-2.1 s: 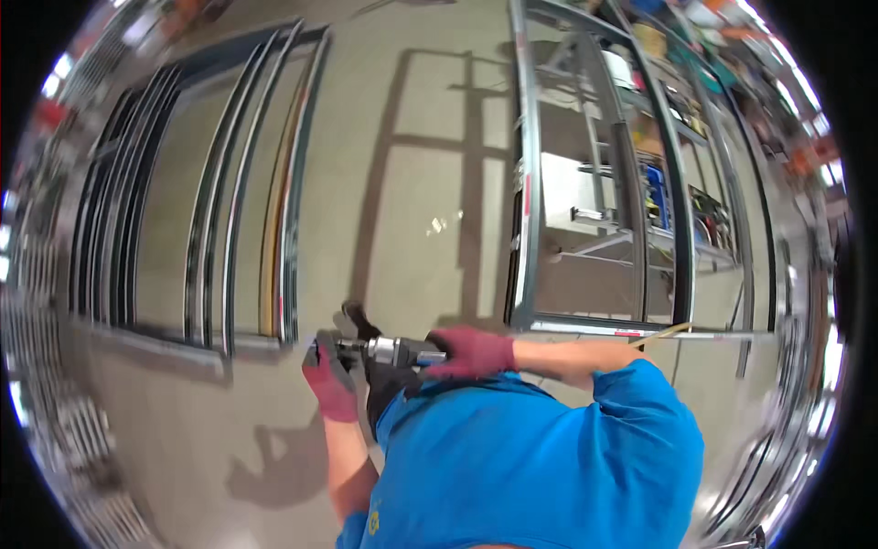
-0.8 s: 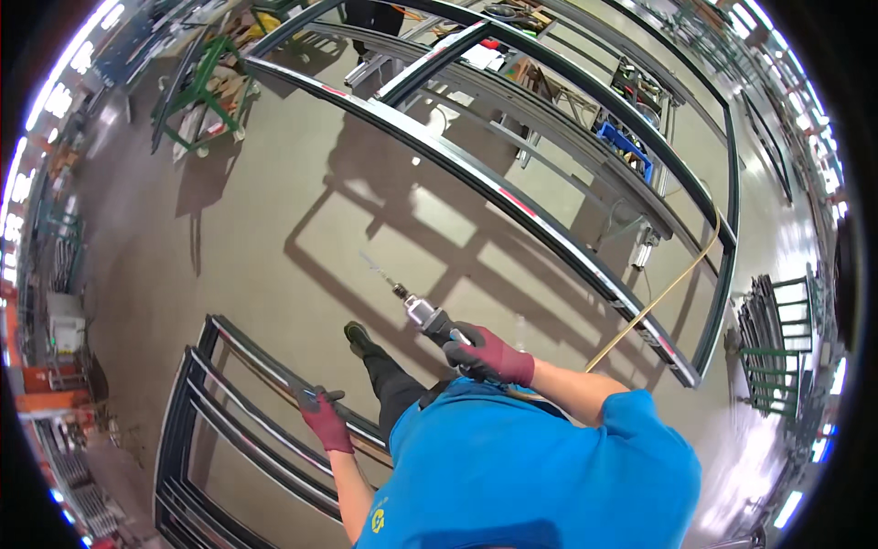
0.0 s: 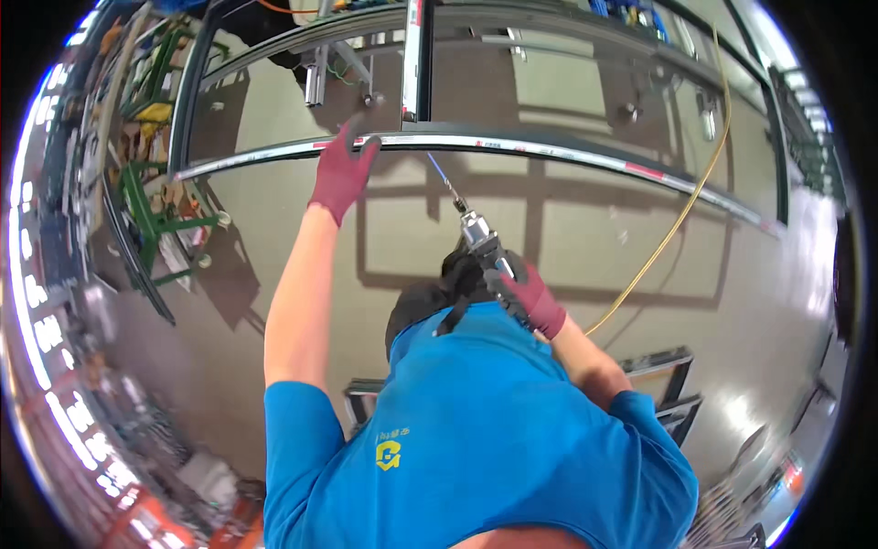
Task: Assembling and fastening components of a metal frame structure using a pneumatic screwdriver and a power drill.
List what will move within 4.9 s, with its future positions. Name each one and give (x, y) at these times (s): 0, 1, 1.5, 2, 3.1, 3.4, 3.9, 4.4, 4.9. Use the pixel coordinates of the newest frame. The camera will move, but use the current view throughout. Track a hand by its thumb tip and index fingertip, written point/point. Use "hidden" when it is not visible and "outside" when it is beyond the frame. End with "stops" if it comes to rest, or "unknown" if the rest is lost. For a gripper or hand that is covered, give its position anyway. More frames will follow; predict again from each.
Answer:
pneumatic screwdriver with yellow hose: (484, 244) (421, 237) (411, 230) (407, 230) (406, 213) (405, 209) (410, 245) (387, 242) (395, 250)
long screw: (436, 166) (411, 158) (414, 158) (413, 157) hidden hidden hidden hidden hidden
left hand: (374, 142)/(360, 121) (414, 121)/(412, 120) (405, 98)/(402, 109) (402, 98)/(404, 104) (407, 112)/(406, 116) (413, 115)/(411, 118) (365, 89)/(377, 86) (377, 150)/(393, 148) (400, 175)/(411, 176)
right hand: (492, 276)/(493, 269) (405, 264)/(427, 256) (393, 255)/(421, 247) (389, 254)/(416, 247) (383, 235)/(413, 234) (381, 231)/(412, 230) (388, 271)/(420, 262) (365, 271)/(402, 257) (373, 274)/(408, 267)

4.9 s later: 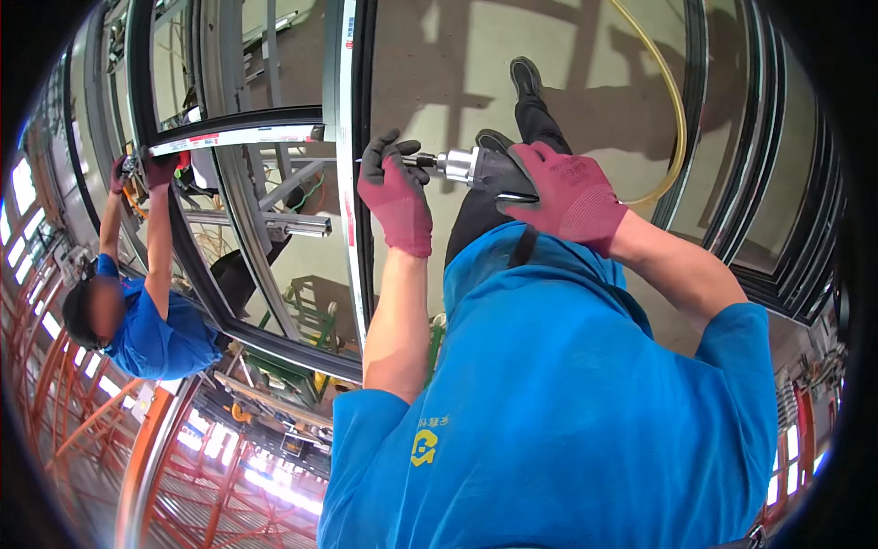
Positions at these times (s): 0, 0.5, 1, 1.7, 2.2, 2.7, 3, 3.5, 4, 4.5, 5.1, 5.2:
pneumatic screwdriver with yellow hose: (490, 170) (487, 148) (483, 146) (473, 144) (473, 142) (456, 138) (448, 141) (565, 107) hidden hidden hidden hidden
long screw: (364, 161) (367, 145) (371, 132) (383, 131) (380, 130) (370, 128) hidden hidden hidden hidden hidden hidden
left hand: (391, 148)/(395, 134) (402, 126)/(408, 112) (399, 124)/(403, 113) (379, 146)/(365, 131) (326, 140)/(335, 138) (327, 139)/(336, 137) (327, 135)/(336, 138) (351, 69)/(302, 62) (366, 38)/(360, 45) outside outside outside
right hand: (514, 209)/(518, 157) (508, 183)/(517, 151) (504, 177)/(511, 144) (498, 172)/(497, 135) (498, 170)/(498, 134) (475, 165)/(484, 129) (470, 168)/(477, 131) (601, 138)/(597, 76) unknown

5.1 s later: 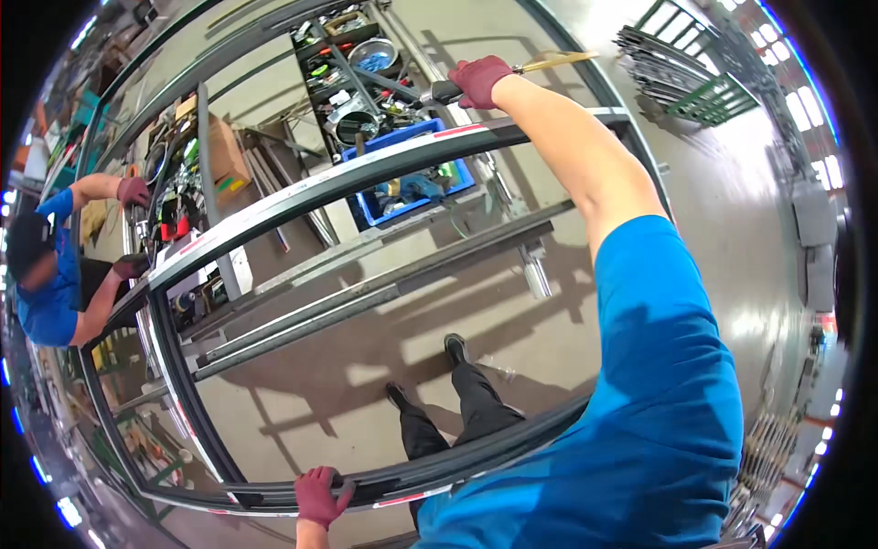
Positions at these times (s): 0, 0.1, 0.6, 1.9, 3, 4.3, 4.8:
pneumatic screwdriver with yellow hose: (446, 92) (424, 100) hidden hidden hidden hidden hidden
large dark metal window frame with crossbars: (302, 196) (302, 196) (302, 196) (282, 202) (310, 190) (308, 190) (327, 185)
long black glazing strip: (439, 464) (440, 469) (419, 376) (348, 216) (334, 215) (344, 207) (380, 189)
left hand: (351, 487)/(337, 479) (351, 500)/(328, 489) (301, 437)/(291, 442) (405, 473)/(385, 467) (405, 478)/(393, 473) (404, 481)/(391, 477) (390, 477)/(380, 472)
right hand: (465, 103)/(458, 81) (438, 113)/(433, 97) (415, 129)/(408, 111) (404, 205)/(406, 187) (442, 169)/(425, 155) (335, 193)/(332, 179) (546, 280)/(543, 250)

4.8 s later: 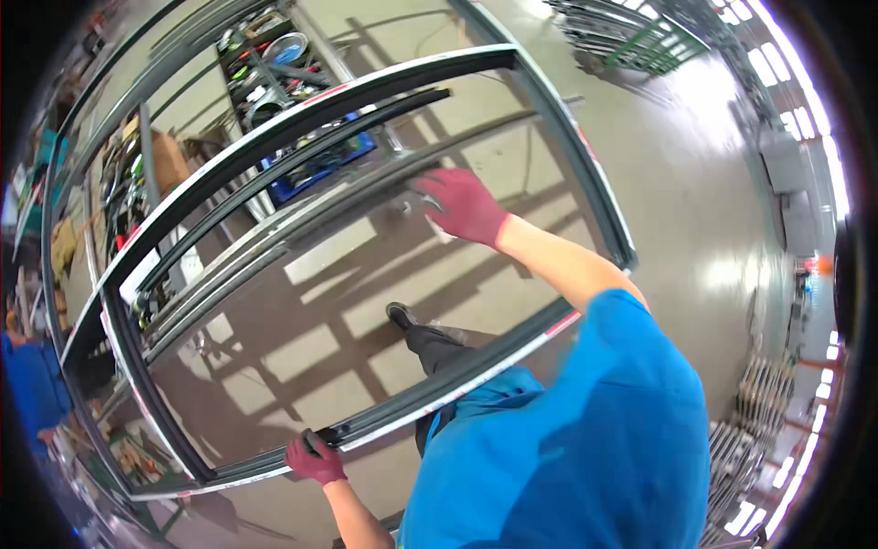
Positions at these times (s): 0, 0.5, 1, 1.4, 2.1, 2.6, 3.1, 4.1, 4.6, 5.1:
large dark metal window frame with crossbars: (226, 165) (272, 125) (272, 125) (300, 118) (286, 141) (267, 152) (264, 151) (268, 158) (234, 190) (282, 274)
left hand: (314, 437)/(307, 434) (390, 381)/(368, 373) (582, 211)/(550, 208) (575, 223)/(553, 221) (585, 227)/(578, 233) (575, 214)/(571, 239) (571, 209)/(572, 238) (575, 222)/(572, 242) (589, 251)/(583, 259) (639, 336)/(638, 350)
right hand: (425, 214)/(417, 185) (651, 312)/(653, 299) (671, 303)/(670, 294) (660, 222)/(656, 215) (466, 36)/(454, 36) (461, 36)/(451, 39) (463, 38)/(450, 41) (447, 23)/(438, 25) (460, 24)/(451, 28) (536, 51)/(526, 49)

